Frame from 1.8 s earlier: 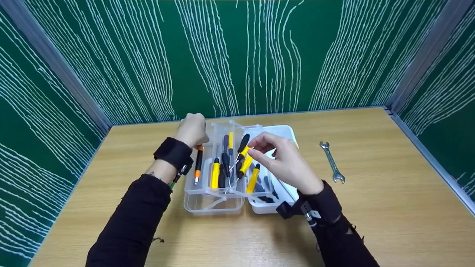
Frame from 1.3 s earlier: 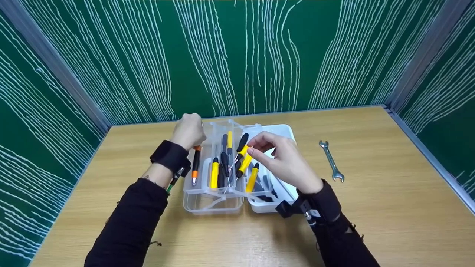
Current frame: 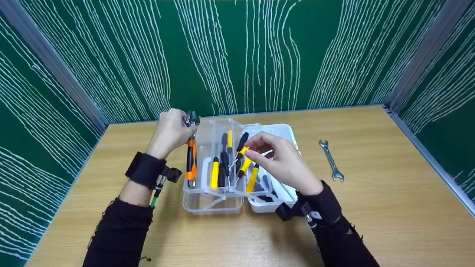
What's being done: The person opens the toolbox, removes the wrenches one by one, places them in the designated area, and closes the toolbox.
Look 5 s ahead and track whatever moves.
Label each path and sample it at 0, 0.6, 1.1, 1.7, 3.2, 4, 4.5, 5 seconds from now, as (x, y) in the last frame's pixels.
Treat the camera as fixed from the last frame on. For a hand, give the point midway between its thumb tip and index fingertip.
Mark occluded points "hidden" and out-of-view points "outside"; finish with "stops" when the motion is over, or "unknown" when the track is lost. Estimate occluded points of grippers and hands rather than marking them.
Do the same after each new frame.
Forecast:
adjustable wrench with orange and black handle: (192, 147) (194, 147) (198, 149) (208, 151) (228, 150) (230, 148) (234, 147) (243, 143)
left hand: (204, 127) (204, 123) (208, 123) (216, 124) (229, 124) (230, 123) (233, 125) (228, 123)
right hand: (255, 151) (249, 154) (241, 159) (239, 163) (239, 161) (241, 158) (244, 155) (250, 149)

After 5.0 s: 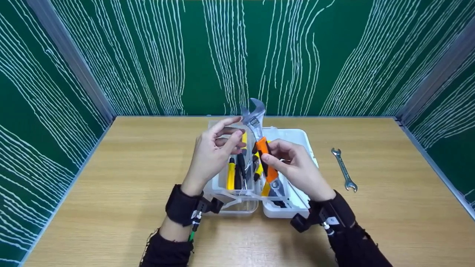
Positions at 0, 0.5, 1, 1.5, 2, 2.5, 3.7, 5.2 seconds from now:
adjustable wrench with orange and black handle: (263, 147) (275, 142) (290, 141) (304, 141) (321, 140) (337, 144) (356, 156) (362, 164)
left hand: (251, 125) (243, 126) (235, 126) (227, 126) (221, 126) (214, 125) (206, 126) (206, 128)
right hand: (271, 153) (284, 151) (298, 150) (311, 149) (328, 147) (344, 149) (361, 158) (370, 165)

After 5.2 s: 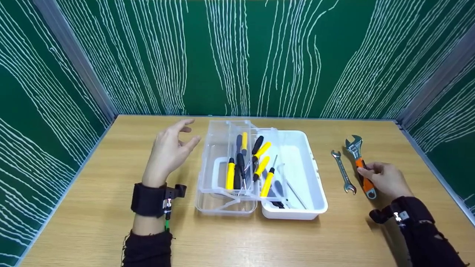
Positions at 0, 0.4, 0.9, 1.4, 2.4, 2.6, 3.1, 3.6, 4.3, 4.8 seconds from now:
left hand: (207, 128) (206, 128) (206, 128) (206, 129) (208, 132) (208, 135) (208, 147) (210, 167) (210, 180) (211, 178)
right hand: (370, 167) (369, 168) (368, 169) (371, 171) (371, 166) (361, 160) (326, 157) (321, 159) stops

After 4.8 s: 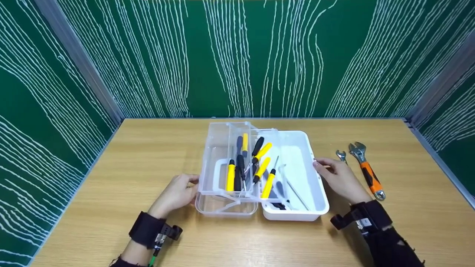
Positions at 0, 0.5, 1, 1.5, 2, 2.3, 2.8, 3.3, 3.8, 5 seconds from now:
white plastic toolbox with clear lid: (262, 172) (254, 171) (256, 171) (260, 169) (268, 168) (273, 167) (277, 166) (280, 167) (283, 167) (284, 171)
left hand: (214, 179) (205, 171) (209, 160) (218, 151) (239, 150) (255, 156) (274, 162) (294, 168) (316, 178) (329, 192)

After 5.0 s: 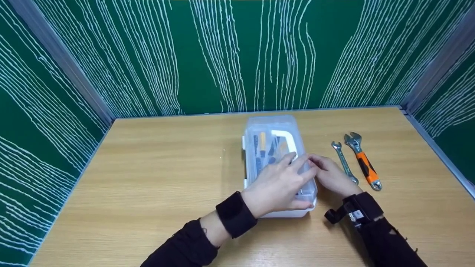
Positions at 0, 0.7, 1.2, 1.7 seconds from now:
left hand: (324, 185) (275, 158) stops
right hand: (312, 157) (325, 147) (319, 145) (315, 150)

